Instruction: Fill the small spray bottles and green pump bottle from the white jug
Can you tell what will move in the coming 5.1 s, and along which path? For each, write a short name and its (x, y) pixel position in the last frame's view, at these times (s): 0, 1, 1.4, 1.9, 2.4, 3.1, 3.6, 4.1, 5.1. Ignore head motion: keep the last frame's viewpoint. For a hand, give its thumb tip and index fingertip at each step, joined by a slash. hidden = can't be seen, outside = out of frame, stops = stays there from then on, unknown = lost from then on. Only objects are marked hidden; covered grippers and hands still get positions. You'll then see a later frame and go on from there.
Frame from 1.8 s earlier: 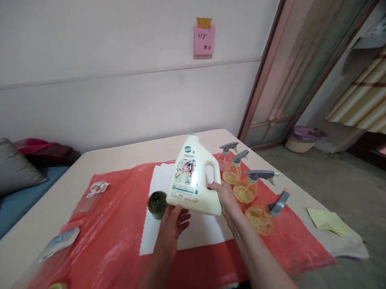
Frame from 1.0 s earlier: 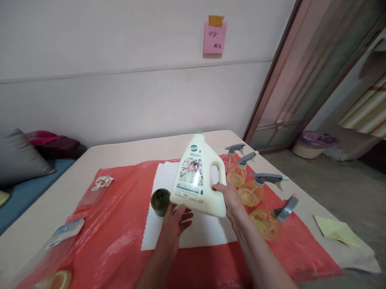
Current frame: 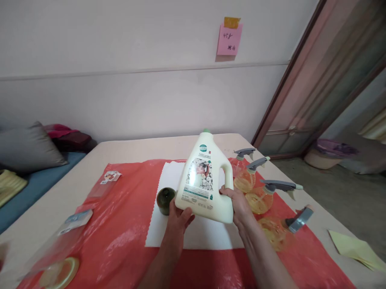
white detergent jug: (204, 181) (203, 183) (203, 182) (203, 182) (201, 182) (205, 168) (196, 181) (194, 186) (201, 179)
left hand: (190, 205)/(181, 195) (188, 204)/(181, 196) (188, 204)/(181, 197) (188, 204)/(181, 195) (185, 202)/(182, 195) (201, 213)/(187, 190) (186, 199)/(187, 196) (176, 194)/(177, 196) (201, 206)/(175, 187)
right hand: (219, 191)/(222, 191) (218, 192)/(221, 193) (218, 191)/(221, 193) (218, 192)/(221, 193) (219, 193)/(220, 192) (205, 195)/(213, 194) (189, 221)/(182, 202) (232, 186)/(227, 177) (232, 188)/(233, 182)

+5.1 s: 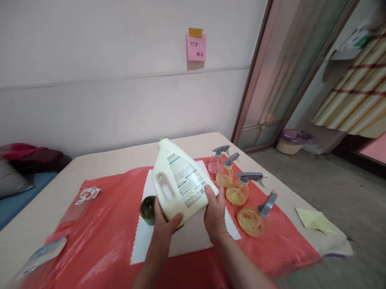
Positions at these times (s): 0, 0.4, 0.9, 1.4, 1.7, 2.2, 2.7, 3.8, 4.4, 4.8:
white detergent jug: (181, 183) (179, 179) (179, 179) (177, 178) (176, 177) (176, 176) (175, 176) (181, 183) stops
left hand: (182, 210)/(158, 195) (178, 208)/(157, 191) (177, 209)/(156, 190) (176, 209)/(155, 191) (176, 210)/(154, 190) (175, 210)/(152, 191) (174, 209)/(152, 190) (175, 215)/(154, 189) stops
right hand: (208, 186)/(211, 181) (206, 189)/(210, 181) (205, 189)/(209, 182) (211, 189)/(208, 181) (212, 187)/(207, 183) (209, 186)/(206, 184) (206, 185)/(204, 184) (203, 186)/(199, 185) (199, 188)/(196, 178) (197, 188)/(195, 178)

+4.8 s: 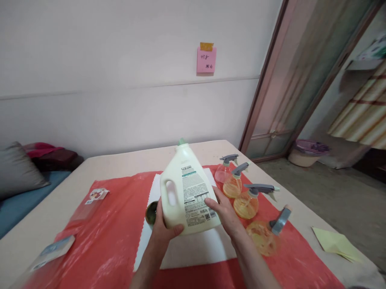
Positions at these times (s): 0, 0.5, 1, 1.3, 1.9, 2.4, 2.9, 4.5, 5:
right hand: (205, 197)/(202, 186) (206, 197)/(203, 186) (205, 197)/(203, 187) (205, 197)/(203, 187) (204, 196)/(202, 186) (212, 189)/(202, 187) stops

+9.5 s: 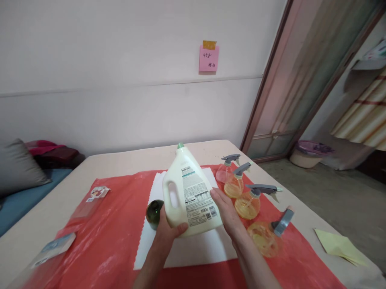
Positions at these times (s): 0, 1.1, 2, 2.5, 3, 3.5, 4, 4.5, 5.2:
right hand: (210, 189)/(204, 190) (207, 195)/(204, 189) (203, 204)/(204, 189) (203, 205)/(204, 189) (205, 206)/(204, 190) (205, 206)/(204, 192) (210, 202)/(204, 193) (211, 189)/(202, 192) (209, 197)/(206, 195)

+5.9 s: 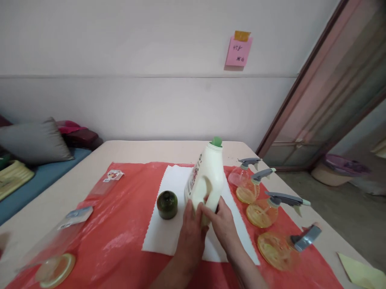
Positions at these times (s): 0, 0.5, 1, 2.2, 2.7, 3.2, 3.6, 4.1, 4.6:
white detergent jug: (206, 181) (210, 170) (206, 170) (203, 170) stops
dark green round bottle: (167, 205) (167, 201) (169, 202) (186, 212) (187, 213) (189, 214) stops
black pump head with tube: hidden (214, 207) (214, 207) (217, 188) (193, 199) (194, 201) (195, 200) (197, 202) (196, 204)
left hand: (207, 225)/(201, 207) (175, 203)/(163, 187) (174, 209)/(161, 190) (187, 223)/(181, 197) (186, 221)/(183, 198) (189, 224)/(187, 200) (192, 227)/(188, 201) stops
right hand: (202, 202)/(205, 197) (220, 188)/(222, 184) (221, 187)/(221, 182) (208, 190)/(214, 184) (189, 205)/(191, 195) (189, 204)/(191, 200) (192, 207)/(193, 199) (192, 206)/(192, 200) (189, 208)/(192, 200)

